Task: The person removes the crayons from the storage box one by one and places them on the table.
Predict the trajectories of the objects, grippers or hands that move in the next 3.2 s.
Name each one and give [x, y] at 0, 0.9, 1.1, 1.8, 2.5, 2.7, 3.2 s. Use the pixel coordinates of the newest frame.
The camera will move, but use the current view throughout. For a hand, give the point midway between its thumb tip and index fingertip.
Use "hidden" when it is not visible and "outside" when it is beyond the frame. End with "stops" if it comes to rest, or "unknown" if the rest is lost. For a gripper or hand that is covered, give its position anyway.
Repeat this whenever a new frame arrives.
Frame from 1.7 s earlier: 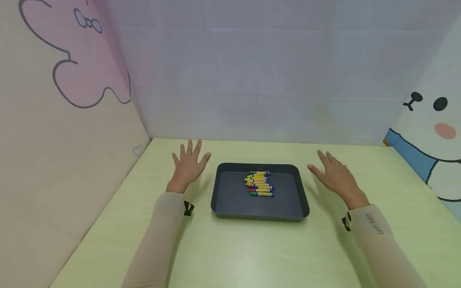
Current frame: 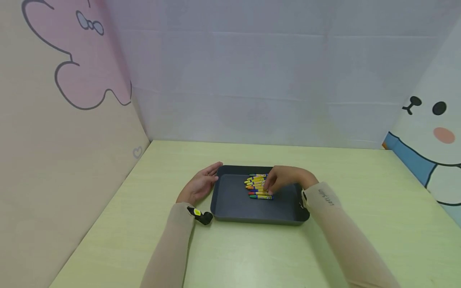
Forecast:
green crayon with yellow wrapper: [261, 197] [261, 197] [260, 197] [262, 197] [265, 191] [267, 189] [276, 181]
right hand: [265, 193] [263, 198] [263, 198] [264, 198] [267, 191] [269, 189] [277, 181]

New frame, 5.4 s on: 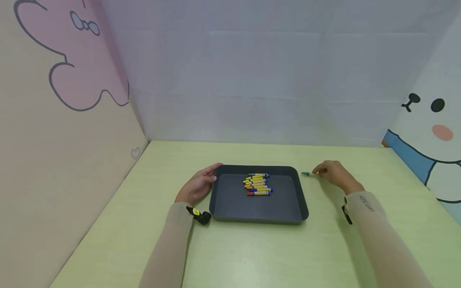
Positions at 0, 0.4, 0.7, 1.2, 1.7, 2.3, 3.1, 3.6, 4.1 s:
right hand: [315, 174] [316, 174] [316, 175] [316, 176] [316, 173] [305, 165] [280, 172] [270, 181] [265, 186]

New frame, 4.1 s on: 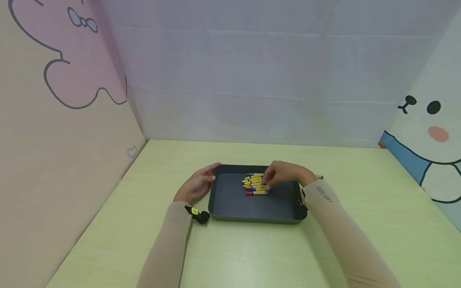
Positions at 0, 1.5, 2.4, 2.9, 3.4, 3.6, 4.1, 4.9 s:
red crayon with yellow wrapper: [257, 193] [257, 193] [257, 194] [258, 192] [260, 187] [263, 185] [273, 181] [286, 173]
right hand: [264, 186] [260, 193] [260, 194] [261, 192] [264, 187] [266, 186] [276, 181] [291, 174]

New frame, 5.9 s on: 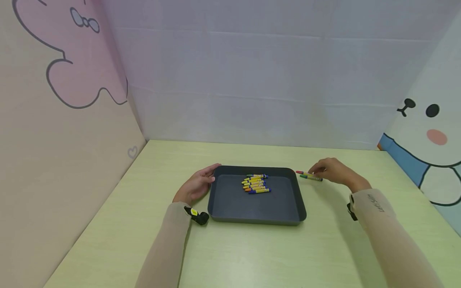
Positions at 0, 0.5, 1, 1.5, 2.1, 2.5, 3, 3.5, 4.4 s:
right hand: [311, 175] [315, 177] [316, 180] [315, 181] [314, 180] [313, 180] [313, 176] [304, 170] [274, 177]

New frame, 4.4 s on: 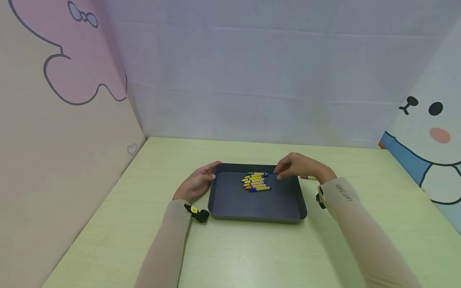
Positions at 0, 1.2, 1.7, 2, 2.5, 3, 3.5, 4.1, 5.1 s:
blue crayon with yellow wrapper: [260, 189] [260, 189] [260, 190] [260, 190] [260, 189] [261, 188] [264, 182] [272, 174] [300, 171]
right hand: [275, 176] [264, 185] [265, 189] [265, 190] [265, 189] [266, 188] [268, 182] [275, 175] [303, 172]

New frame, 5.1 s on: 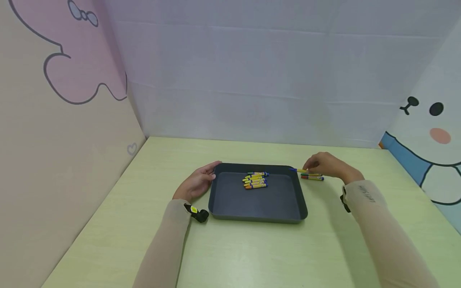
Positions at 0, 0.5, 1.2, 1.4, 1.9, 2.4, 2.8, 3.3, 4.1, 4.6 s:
blue crayon with yellow wrapper: [300, 171] [309, 173] [313, 179] stops
right hand: [304, 172] [313, 175] [317, 181] [316, 181] [316, 181] [316, 181] [314, 176] [301, 167] [270, 172] [263, 178]

